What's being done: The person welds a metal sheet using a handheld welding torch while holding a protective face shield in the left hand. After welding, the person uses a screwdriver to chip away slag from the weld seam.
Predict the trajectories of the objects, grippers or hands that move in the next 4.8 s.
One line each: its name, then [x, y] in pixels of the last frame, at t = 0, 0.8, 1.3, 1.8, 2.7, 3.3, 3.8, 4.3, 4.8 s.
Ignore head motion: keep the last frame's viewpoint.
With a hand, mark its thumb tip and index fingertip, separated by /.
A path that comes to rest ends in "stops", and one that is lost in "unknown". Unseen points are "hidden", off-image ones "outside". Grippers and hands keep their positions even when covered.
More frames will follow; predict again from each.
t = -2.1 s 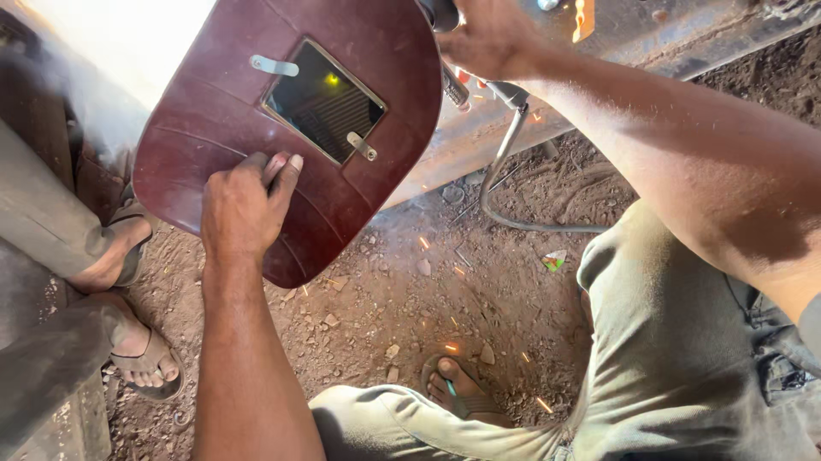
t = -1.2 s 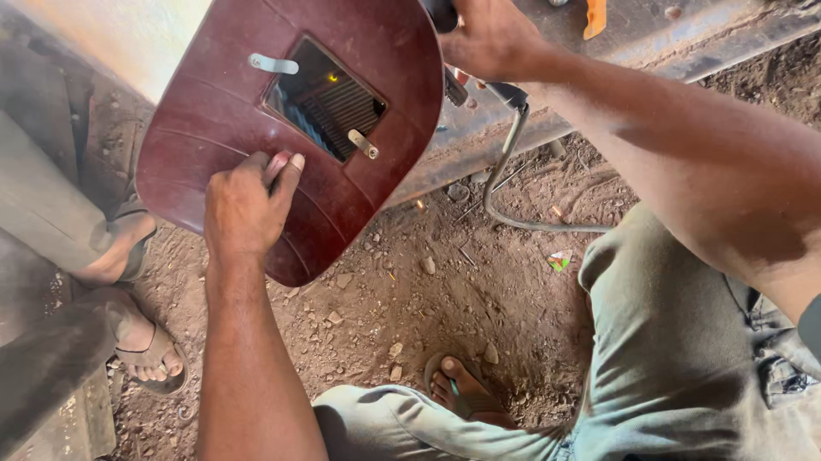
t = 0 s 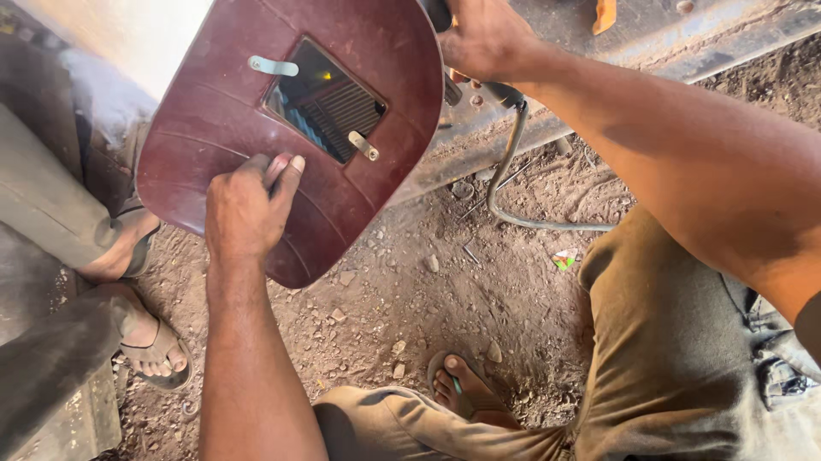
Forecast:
maroon welding face shield: [293, 120] [181, 112] [171, 120] [176, 124] [182, 127] [291, 121] stops
welding torch (electrode holder) with cable: [462, 41] [470, 34] [472, 42] [472, 42] [440, 47] [475, 92] stops
left hand: [299, 158]/[276, 172] [222, 140]/[218, 155] [213, 146]/[207, 168] [218, 149]/[212, 171] [224, 156]/[216, 178] [294, 157]/[271, 178] [299, 162]/[273, 186] stops
right hand: [402, 46]/[413, 14] [428, 16]/[433, 19] [425, 49]/[445, 28] [428, 43]/[449, 30] [389, 51]/[413, 26] [397, 43]/[410, 13] [395, 47]/[404, 9] [409, 30]/[413, 6] unknown

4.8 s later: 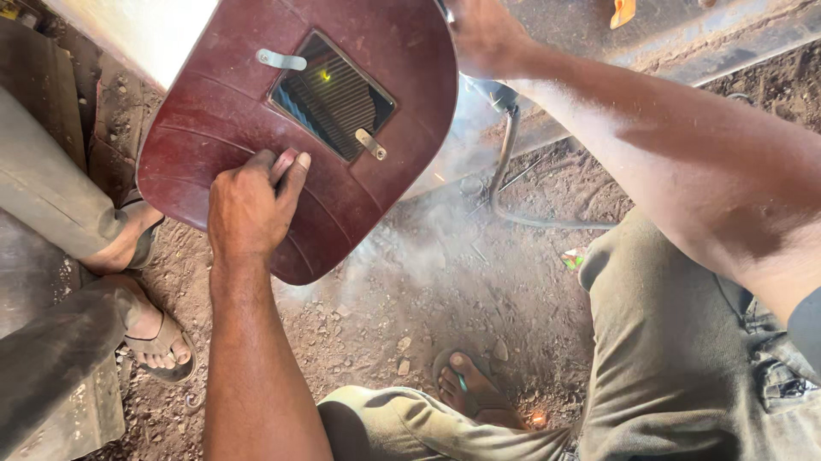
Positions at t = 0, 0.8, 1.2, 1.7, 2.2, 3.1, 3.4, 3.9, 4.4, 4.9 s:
maroon welding face shield: [300, 118] [298, 120] [297, 119] [297, 117] [298, 117] [297, 118] [298, 117] [298, 117] [226, 95] [170, 104]
welding torch (electrode holder) with cable: [490, 87] [491, 87] [489, 84] [492, 84] [493, 85] [494, 85] [494, 84] [497, 83] [470, 30] [477, 35]
left hand: [304, 156]/[279, 174] [304, 156]/[277, 176] [302, 155]/[277, 172] [304, 155]/[278, 172] [304, 155]/[278, 171] [302, 155]/[276, 176] [304, 154]/[278, 172] [305, 155]/[277, 174] [254, 129]/[242, 147] [205, 130]/[207, 163]

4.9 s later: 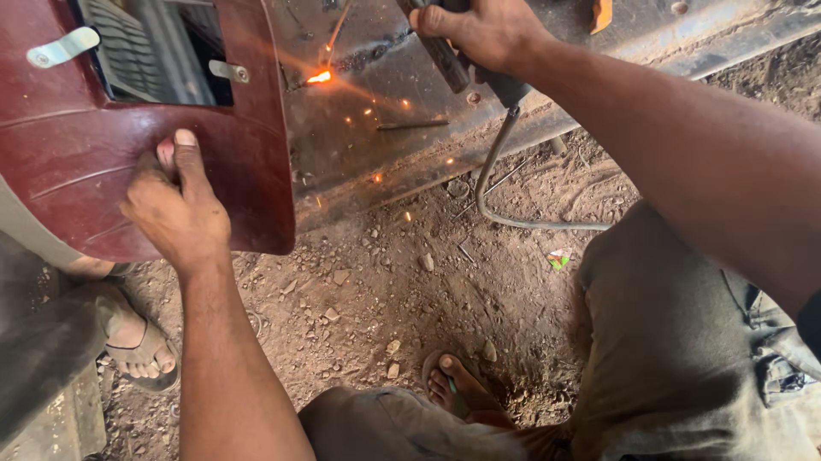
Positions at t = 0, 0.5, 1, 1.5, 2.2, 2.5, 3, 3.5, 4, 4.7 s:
maroon welding face shield: [144, 108] [150, 112] [228, 109] [288, 111] [285, 110] [285, 109] [283, 111] [278, 112] [158, 100] [226, 110]
welding torch (electrode holder) with cable: [458, 31] [447, 39] [439, 38] [459, 61] [484, 88] [483, 88] [482, 86] [471, 64] [460, 40] [437, 51]
left hand: [181, 134]/[185, 167] [190, 136]/[190, 164] [249, 141]/[240, 154] [292, 146]/[268, 165] [291, 147]/[268, 167] [292, 148]/[268, 166] [290, 148]/[266, 166] [288, 147]/[266, 165] [193, 124]/[195, 152] [247, 140]/[237, 151]
right hand: [418, 18]/[433, 17] [397, 42]/[417, 26] [390, 47]/[409, 26] unknown

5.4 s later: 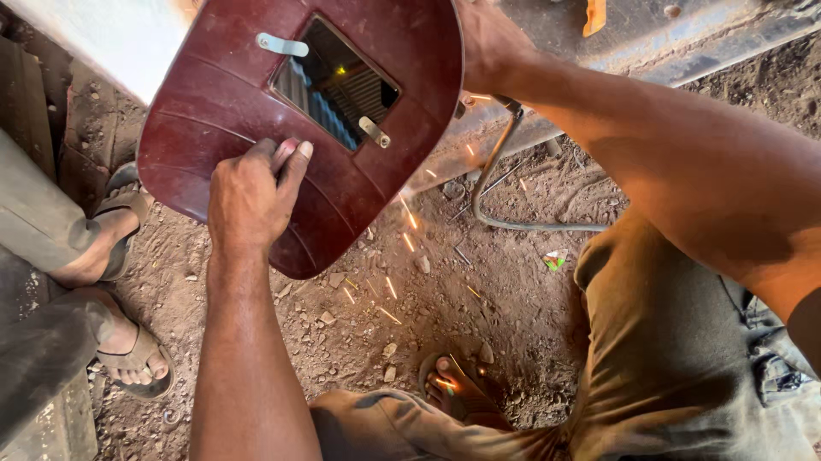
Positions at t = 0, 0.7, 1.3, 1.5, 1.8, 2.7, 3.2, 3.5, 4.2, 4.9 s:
maroon welding face shield: [303, 108] [295, 109] [179, 82] [170, 82] [152, 108] [122, 188] [125, 114] [143, 127] [157, 124] [291, 125]
welding torch (electrode holder) with cable: [498, 97] [497, 95] [557, 11] [543, 17] [499, 25] outside [439, 1] [430, 47] [405, 66] [450, 126]
left hand: [306, 145]/[283, 161] [300, 144]/[280, 155] [225, 109]/[229, 138] [213, 110]/[230, 142] [195, 128]/[217, 159] [111, 185]/[142, 204] [177, 136]/[201, 172] [200, 139]/[205, 177] [212, 147]/[212, 172] [299, 155]/[286, 170]
right hand: [411, 51]/[425, 9] [413, 57]/outside outside outside outside outside outside [412, 72]/[426, 18] [390, 94]/[415, 41] [390, 84]/[400, 37]

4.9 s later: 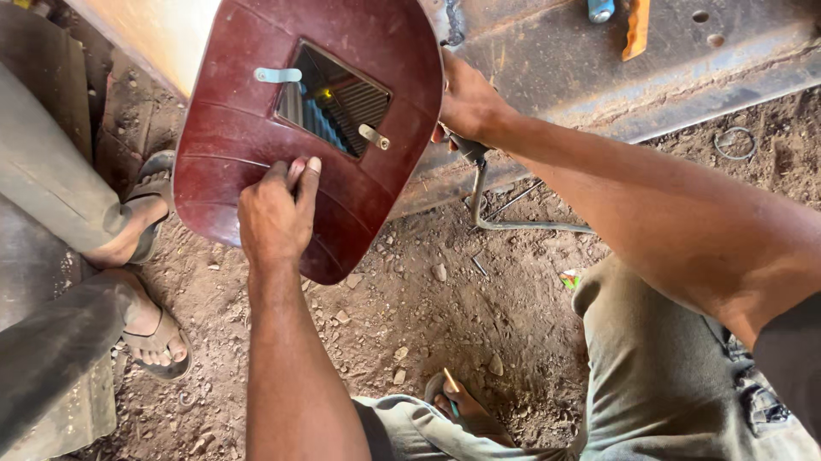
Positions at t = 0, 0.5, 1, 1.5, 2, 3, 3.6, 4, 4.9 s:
maroon welding face shield: [308, 131] [304, 129] [303, 130] [158, 118] [178, 125] [298, 134] [299, 132] [297, 130] [136, 131]
welding torch (electrode holder) with cable: [462, 141] [460, 141] [459, 141] [418, 84] [410, 85] [450, 148] [454, 151] [452, 147] [422, 75]
left hand: [313, 160]/[301, 173] [312, 160]/[296, 179] [311, 159]/[297, 179] [203, 144]/[210, 176] [224, 151]/[226, 178] [306, 163]/[294, 183] [306, 163]/[291, 181] [304, 161]/[291, 178] [186, 150]/[208, 185]
right hand: [406, 98]/[419, 52] [384, 87]/[426, 31] [397, 96]/[426, 51] [399, 107]/[419, 50] [390, 111]/[419, 54] [395, 107]/[413, 99] [390, 99]/[405, 77] [395, 111]/[398, 78] [400, 98]/[420, 56]

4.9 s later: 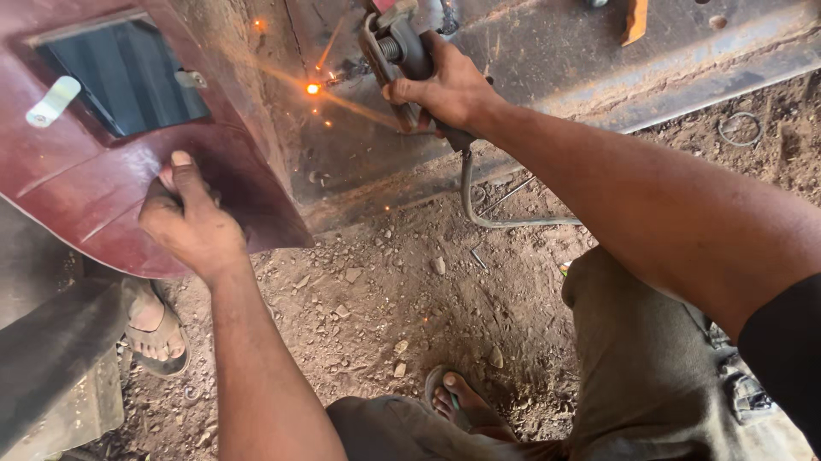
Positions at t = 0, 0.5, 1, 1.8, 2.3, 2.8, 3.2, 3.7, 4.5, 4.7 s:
maroon welding face shield: [126, 136] [158, 131] [295, 127] [294, 130] [292, 130] [287, 128] [169, 119] [147, 122] [182, 124] [228, 128]
welding torch (electrode holder) with cable: [413, 69] [410, 72] [452, 145] [452, 143] [455, 140] [444, 135] [420, 60] [427, 26] [403, 73] [401, 74]
left hand: [177, 153]/[201, 188] [208, 151]/[219, 186] [299, 161]/[288, 180] [301, 162]/[287, 182] [301, 162]/[286, 184] [295, 158]/[283, 177] [215, 146]/[221, 190] [199, 150]/[215, 189] [228, 151]/[228, 184] [259, 157]/[254, 174]
right hand: [391, 94]/[411, 49] [390, 102]/[416, 50] [389, 98]/[412, 85] [386, 95]/[399, 91] [397, 90]/[407, 78] [386, 97]/[398, 68] [398, 86]/[411, 40] outside [379, 97]/[414, 34] [378, 98]/[409, 37]

